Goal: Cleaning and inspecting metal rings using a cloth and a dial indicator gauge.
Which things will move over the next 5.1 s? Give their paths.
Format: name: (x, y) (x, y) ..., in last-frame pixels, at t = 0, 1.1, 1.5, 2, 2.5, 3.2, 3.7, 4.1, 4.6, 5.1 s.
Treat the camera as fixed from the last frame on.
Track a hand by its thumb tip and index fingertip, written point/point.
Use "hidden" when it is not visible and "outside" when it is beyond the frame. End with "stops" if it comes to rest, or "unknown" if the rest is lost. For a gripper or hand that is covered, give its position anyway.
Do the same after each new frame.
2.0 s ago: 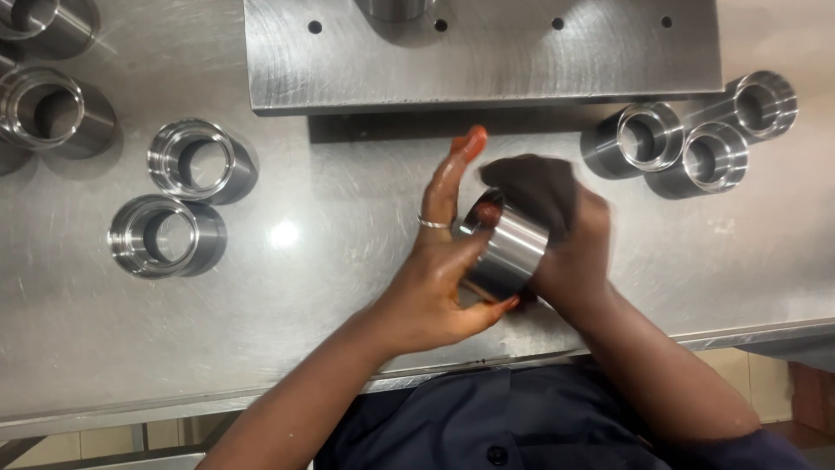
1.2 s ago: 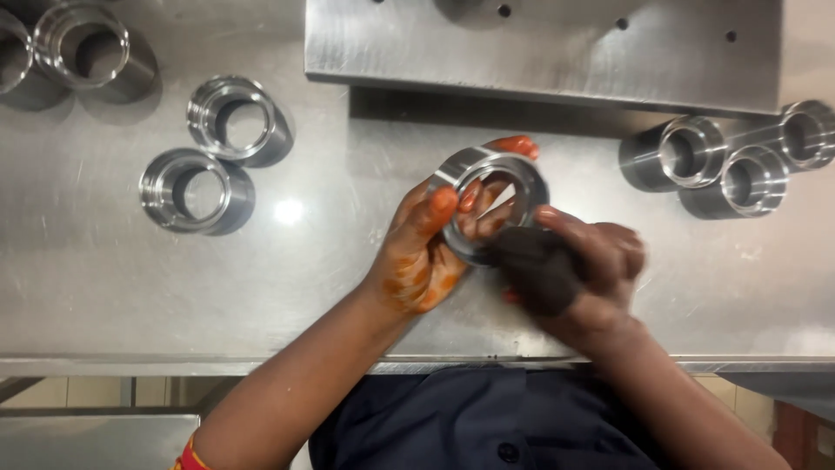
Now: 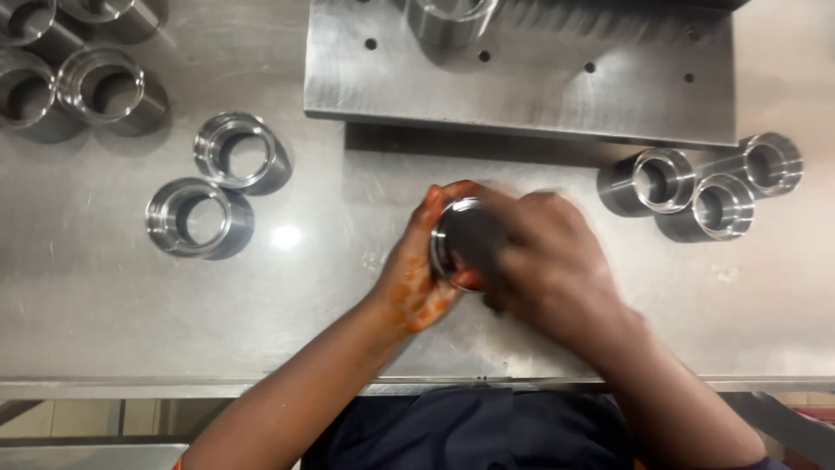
dark cloth: (478, 243) outside outside outside (662, 41) (623, 274) (611, 294) (619, 302) (588, 349) (555, 330)
steel ring: (467, 243) hidden hidden outside outside (812, 215) stops
steel ring: (241, 153) (241, 153) (241, 153) (241, 153) (241, 153) (516, 256) (583, 324) (587, 326) (562, 282) (521, 285)
left hand: (427, 191)/(477, 198) (469, 214)/(469, 176) (457, 204)/(461, 177) (445, 202)/(449, 181) (334, 162)/(286, 126) (527, 287)/(507, 215) (586, 356)/(586, 344) (584, 362)/(594, 333) (505, 282)/(540, 228) (461, 249)/(501, 241)
right hand: (485, 282)/(502, 253) outside outside outside unknown

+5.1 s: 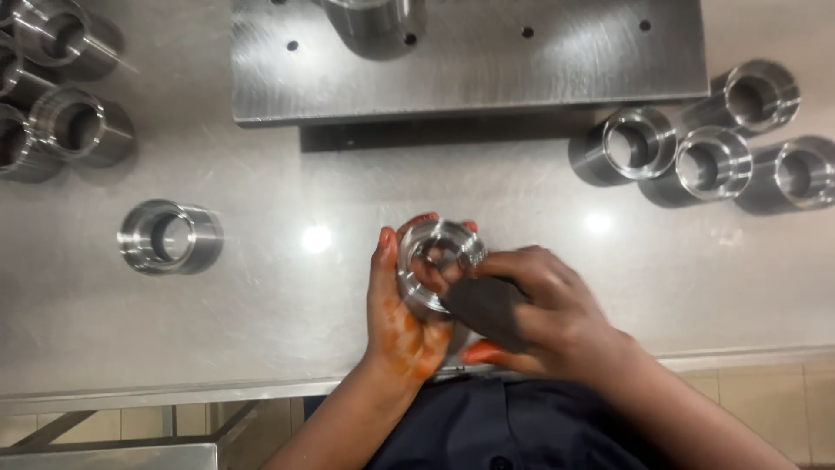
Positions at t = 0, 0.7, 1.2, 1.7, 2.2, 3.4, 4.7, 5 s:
dark cloth: (485, 308) (574, 148) outside outside outside (546, 262) (504, 262) outside
steel ring: (441, 265) (513, 105) outside outside outside (831, 15) stops
steel ring: (170, 236) (170, 236) (196, 210) (192, 214) (221, 216) (469, 279) (480, 219) outside
left hand: (383, 234)/(430, 219) (365, 178)/(403, 124) (244, 211)/(196, 215) (235, 216)/(197, 219) (258, 229)/(229, 222) (483, 340)/(479, 228) (415, 185)/(470, 164) (427, 174)/(421, 109)
right hand: (469, 340)/(492, 297) (540, 183)/(557, 137) outside outside outside (521, 266)/(511, 240) (482, 297)/(490, 248) (646, 7)/outside

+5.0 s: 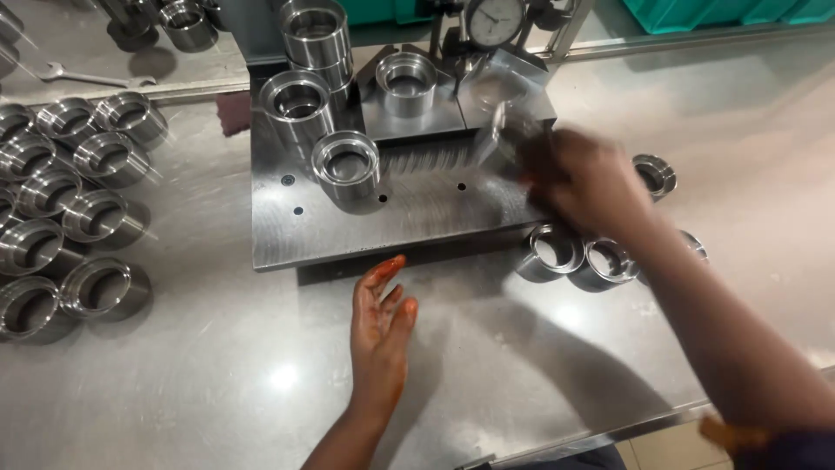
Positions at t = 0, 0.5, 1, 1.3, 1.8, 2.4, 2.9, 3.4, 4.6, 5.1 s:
dark cloth: (539, 163) (497, 72) (550, 122) (511, 73) (530, 195) (568, 292) (468, 333) (467, 353) (450, 406) (490, 365)
steel ring: (511, 141) (502, 75) (492, 68) (505, 74) (504, 191) (530, 307) (542, 306) stops
steel ring: (104, 290) (104, 290) (104, 290) (104, 290) (175, 312) (245, 335) (443, 409) (487, 398) (442, 365) (434, 356)
left hand: (406, 304)/(396, 260) (425, 310)/(417, 283) (430, 325)/(425, 299) (428, 314)/(418, 286) (270, 338)/(260, 307) (323, 350)/(290, 297) (479, 418)/(477, 366) (502, 431)/(496, 392) (389, 369)/(438, 343) (382, 344)/(425, 330)
right hand: (527, 190)/(537, 164) (486, 93)/(507, 82) (477, 88)/(495, 74) (485, 95)/(504, 76) (520, 215)/(535, 198) (541, 314)/(559, 267) (455, 355)/(450, 331) (456, 381)/(451, 368) (447, 430)/(479, 418) (470, 361)/(452, 339)

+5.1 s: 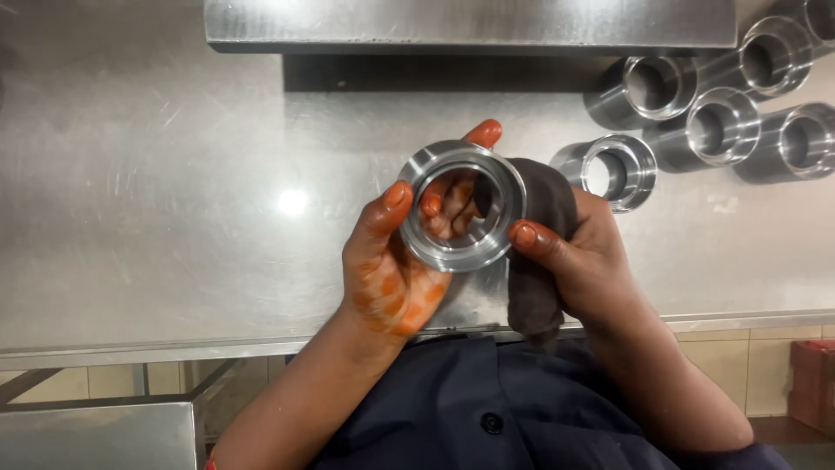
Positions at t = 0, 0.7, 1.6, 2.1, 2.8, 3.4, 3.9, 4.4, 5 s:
dark cloth: (541, 235) (519, 232) outside outside outside outside outside outside (744, 124)
steel ring: (462, 206) (429, 222) outside outside outside outside outside outside (834, 119)
left hand: (393, 188)/(461, 175) (385, 177)/(436, 151) (481, 112)/(446, 29) (534, 185)/(518, 105) (526, 190)/(523, 129) (529, 196)/(532, 146) (536, 197)/(540, 148) (520, 166)/(518, 117) (531, 177)/(534, 129)
right hand: (518, 228)/(493, 191) (492, 279)/(527, 245) outside outside outside outside outside outside (705, 162)/(733, 130)

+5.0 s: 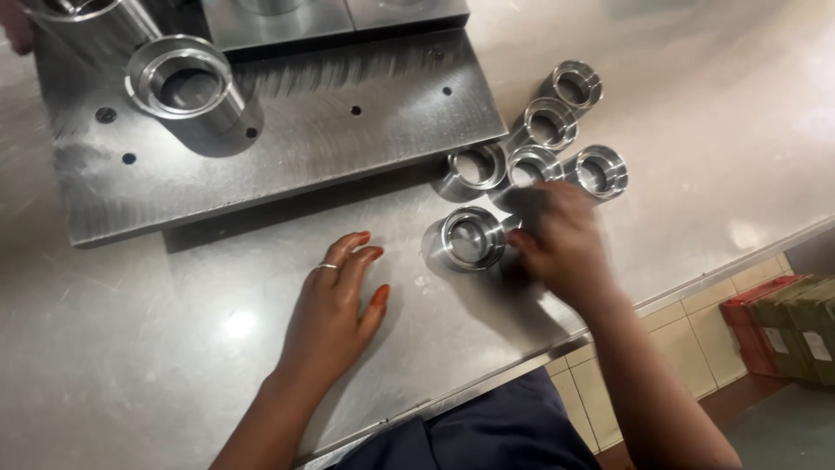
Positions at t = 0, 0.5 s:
dark cloth: (524, 209) (534, 137)
steel ring: (468, 239) (515, 169)
steel ring: (522, 228) (568, 151)
right hand: (513, 240)/(519, 214) (538, 163)/(531, 134)

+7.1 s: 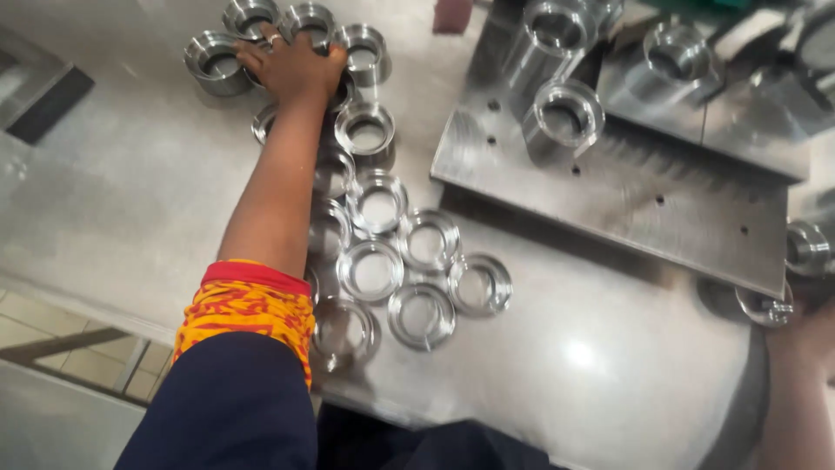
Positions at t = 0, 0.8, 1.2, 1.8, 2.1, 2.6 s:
dark cloth: hidden (812, 341) (821, 350) (794, 286) (636, 341) (533, 329)
steel ring: (365, 131) (411, 151) (417, 157) (460, 157) stops
steel ring: (217, 61) (245, 143) (252, 148) (361, 147) hidden hidden
steel ring: (270, 124) (259, 184) (267, 192) (367, 191) stops
steel ring: (334, 89) (358, 147) (365, 150) (419, 153) stops
steel ring: (378, 202) (378, 202) (386, 199) (428, 195) stops
left hand: (337, 43)/(300, 34) (362, 136)/(326, 117) (371, 148)/(332, 117) (564, 298)/(555, 223) (595, 304)/(615, 273) (579, 262)/(589, 281)
right hand: (784, 296)/(809, 293) (769, 292)/(790, 277) (782, 302)/(791, 283) (782, 323)/(775, 303) (683, 307)/(680, 304) (606, 386)/(581, 367)

